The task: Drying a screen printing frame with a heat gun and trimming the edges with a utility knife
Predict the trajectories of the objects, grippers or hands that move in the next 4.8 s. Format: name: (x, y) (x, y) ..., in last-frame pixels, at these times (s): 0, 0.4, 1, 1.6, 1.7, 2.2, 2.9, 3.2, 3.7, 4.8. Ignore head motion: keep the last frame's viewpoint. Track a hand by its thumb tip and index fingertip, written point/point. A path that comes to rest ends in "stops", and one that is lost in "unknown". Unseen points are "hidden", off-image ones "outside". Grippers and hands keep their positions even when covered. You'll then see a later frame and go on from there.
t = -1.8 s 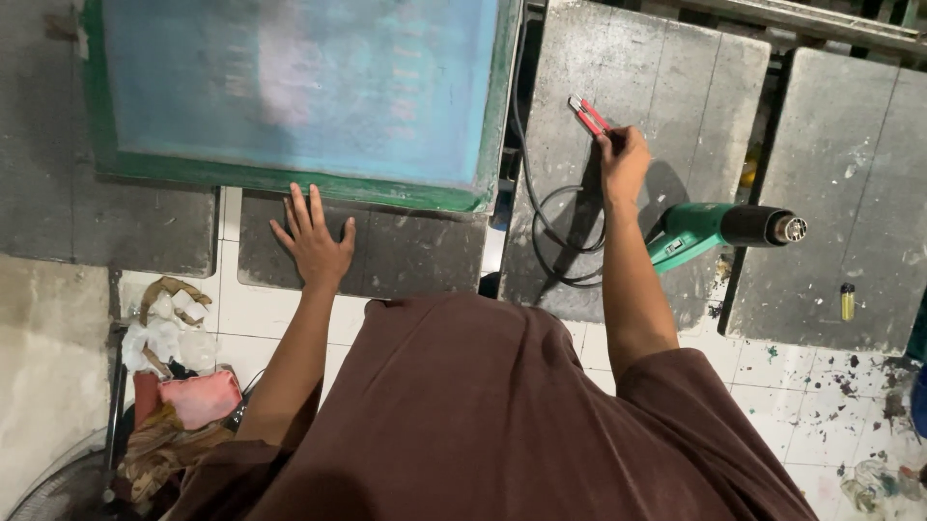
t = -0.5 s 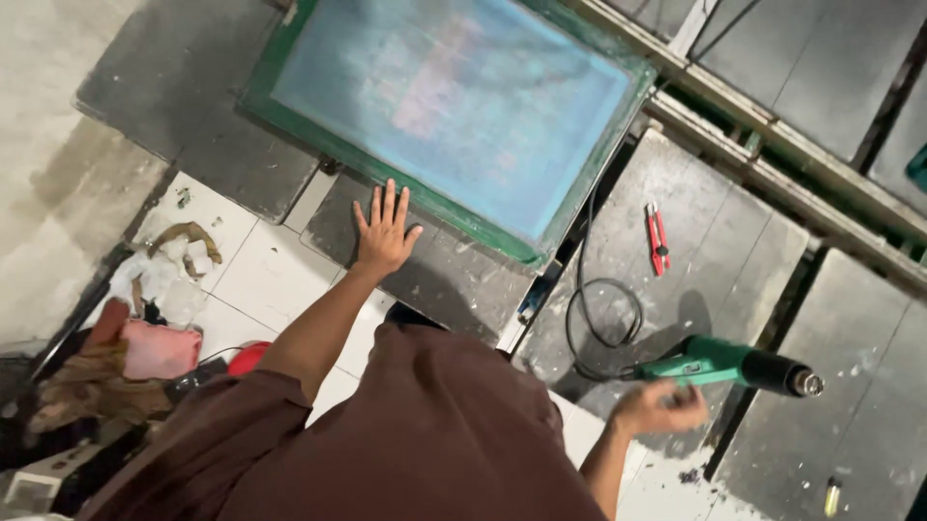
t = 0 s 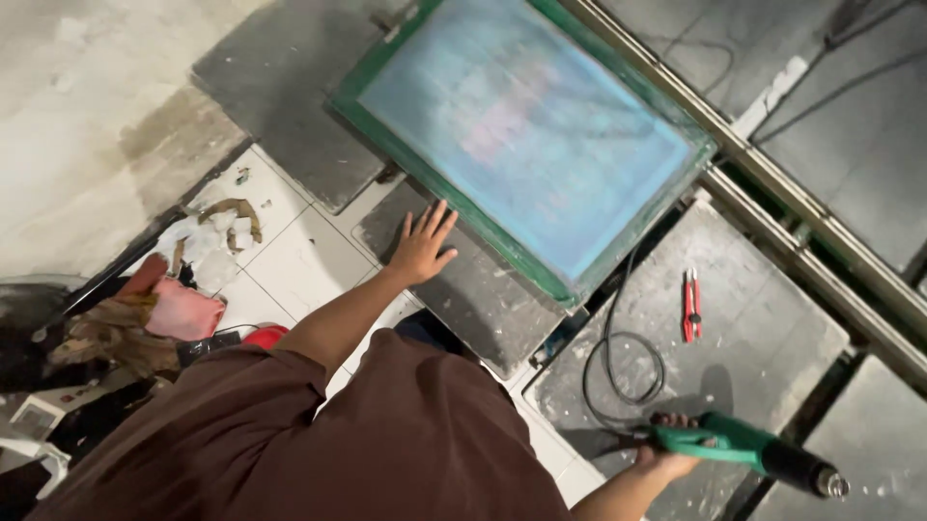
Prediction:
green and black heat gun: (736, 443) (736, 432) (538, 220) (386, 145) (363, 134) (377, 131) (371, 131) (373, 139) (390, 145) (432, 187)
left hand: (457, 250)/(457, 212) (437, 242)/(441, 226) (357, 119)/(348, 84) (347, 110)/(342, 80) (353, 118)/(344, 84) (354, 125)/(345, 83) (355, 120)/(344, 82) (360, 125)/(346, 84) (359, 126)/(345, 85) (354, 121)/(340, 79)
right hand: (717, 441)/(693, 428) (697, 431)/(693, 418) (496, 247)/(510, 237) (369, 186)/(387, 179) (346, 178)/(350, 173) (357, 173)/(362, 161) (356, 175)/(364, 161) (357, 186)/(378, 165) (368, 183)/(377, 173) (404, 214)/(419, 208)

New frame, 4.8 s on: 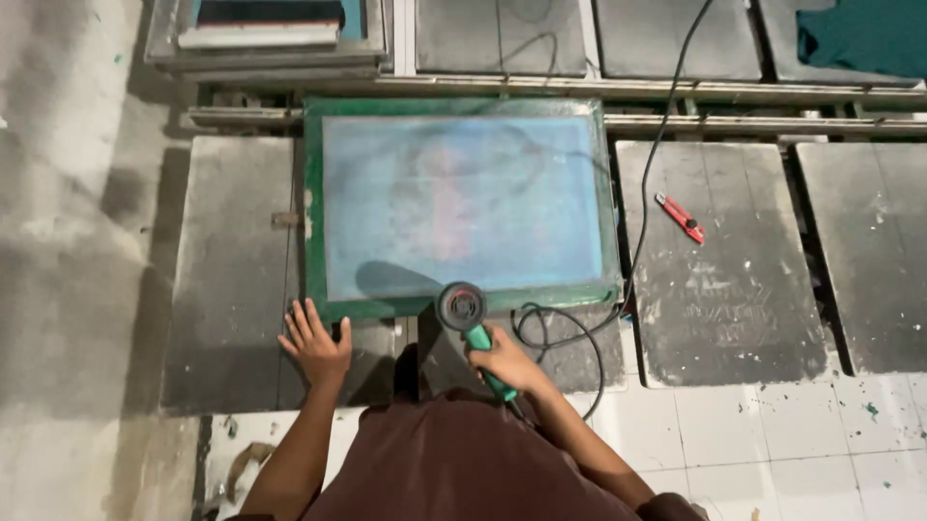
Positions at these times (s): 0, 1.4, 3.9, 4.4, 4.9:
green and black heat gun: (468, 318) (460, 306) hidden hidden (435, 287)
left hand: (345, 320)/(307, 301) (347, 316)/(308, 297) (321, 381)/(250, 334) (316, 378)/(250, 335) (321, 383)/(255, 335)

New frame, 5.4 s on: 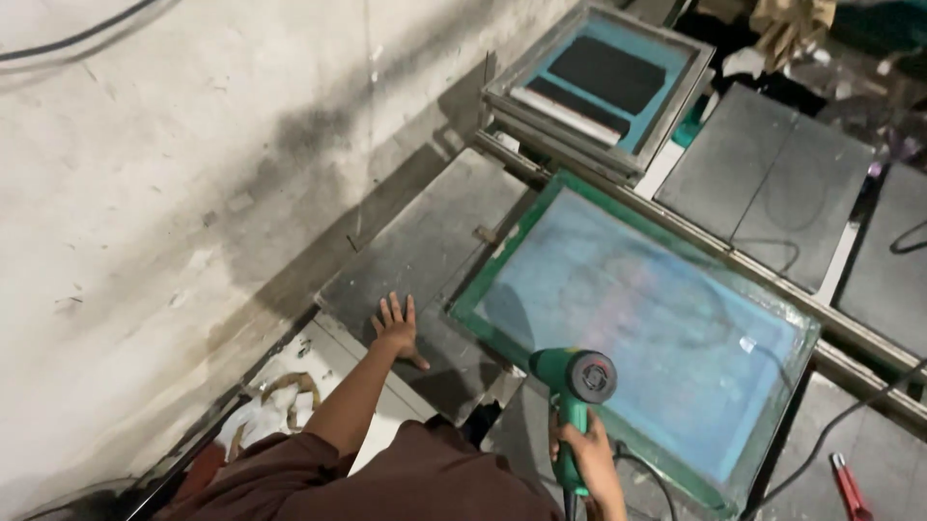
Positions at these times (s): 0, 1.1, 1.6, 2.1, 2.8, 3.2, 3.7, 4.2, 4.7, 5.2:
green and black heat gun: (574, 385) (546, 343) (536, 320) (600, 368) (634, 403) (658, 414) (654, 410) (642, 422) (573, 341) (583, 347)
left hand: (425, 367)/(410, 298) (546, 373)/(533, 365) (553, 361)/(545, 353) (622, 411)/(616, 405) (656, 431)/(644, 427) (679, 447)/(669, 443) (671, 442)/(664, 437) (684, 469)/(669, 441) (600, 391)/(593, 366) (590, 411)/(591, 374)
right hand: (557, 430)/(559, 423) (519, 389)/(556, 358) (655, 491)/(657, 499) outside outside outside outside outside outside (581, 436)/(591, 425)

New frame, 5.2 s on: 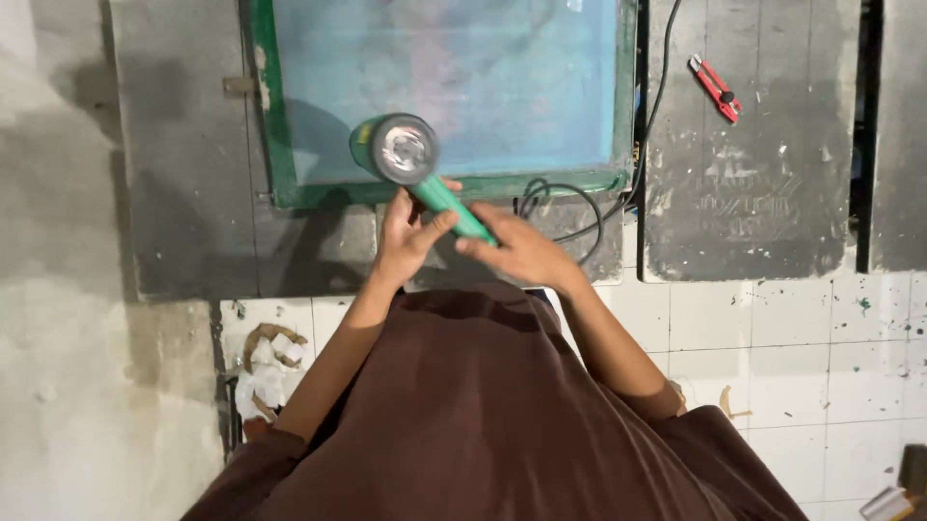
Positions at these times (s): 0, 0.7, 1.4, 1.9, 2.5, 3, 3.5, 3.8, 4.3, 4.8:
green and black heat gun: (407, 161) (480, 151) (533, 173) (550, 169) (547, 164) (522, 170) (543, 178) (545, 186) (540, 183) (551, 187)
left hand: (458, 216)/(439, 177) (411, 158)/(401, 176) (349, 210)/(311, 185) (319, 202)/(284, 186) (325, 203)/(286, 187) (325, 203)/(287, 187) (323, 217)/(286, 185) (326, 219)/(286, 186) (318, 217)/(295, 191) (316, 211)/(295, 190)
right hand: (457, 252)/(464, 230) (464, 239)/(466, 227) (509, 252)/(518, 243) (519, 246)/(526, 239) (517, 249)/(522, 236) (493, 253)/(505, 239) (501, 263)/(510, 251) (518, 271)/(525, 256) (520, 269)/(526, 254) (529, 268)/(535, 256)

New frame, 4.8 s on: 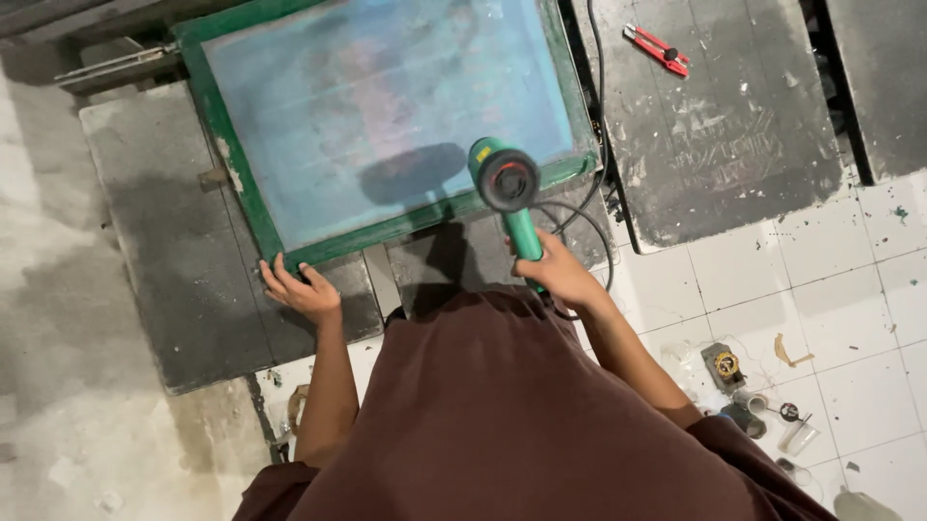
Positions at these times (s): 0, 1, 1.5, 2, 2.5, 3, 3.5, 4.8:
green and black heat gun: (505, 185) (504, 183) (504, 179) (494, 178) (478, 182) (468, 171) (452, 176) (550, 191)
left hand: (305, 267)/(280, 253) (307, 271)/(274, 253) (314, 274)/(276, 254) (309, 278)/(278, 254) (252, 270)/(251, 260) (254, 265)/(217, 274) stops
right hand: (506, 269)/(511, 255) (504, 273)/(506, 258) (504, 268)/(506, 250) (495, 261)/(498, 245) (484, 268)/(488, 237) (471, 262)/(473, 247) (465, 268)/(460, 249) (533, 275)/(538, 254)

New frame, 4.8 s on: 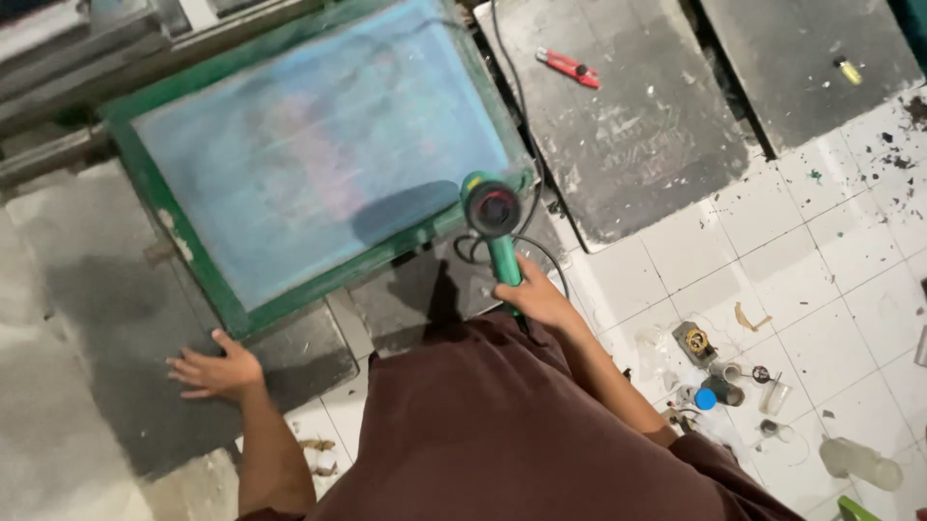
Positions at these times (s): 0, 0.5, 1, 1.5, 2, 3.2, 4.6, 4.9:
green and black heat gun: (492, 214) (548, 160) (584, 139) (543, 110) (547, 87) (657, 84) (622, 120) (620, 116)
left hand: (217, 333)/(182, 350) (331, 253)/(285, 238) (514, 237)/(497, 196) (382, 257)/(339, 248) (466, 216)/(434, 192) (350, 256)/(308, 267) (441, 242)/(414, 214) (336, 262)/(298, 253)
right hand: (491, 295)/(493, 273) (539, 247)/(539, 239) (583, 227)/(580, 214) (561, 198)/(557, 179) (565, 172)/(561, 161) (640, 158)/(661, 133) (627, 160)/(640, 136) (627, 168)/(642, 132)

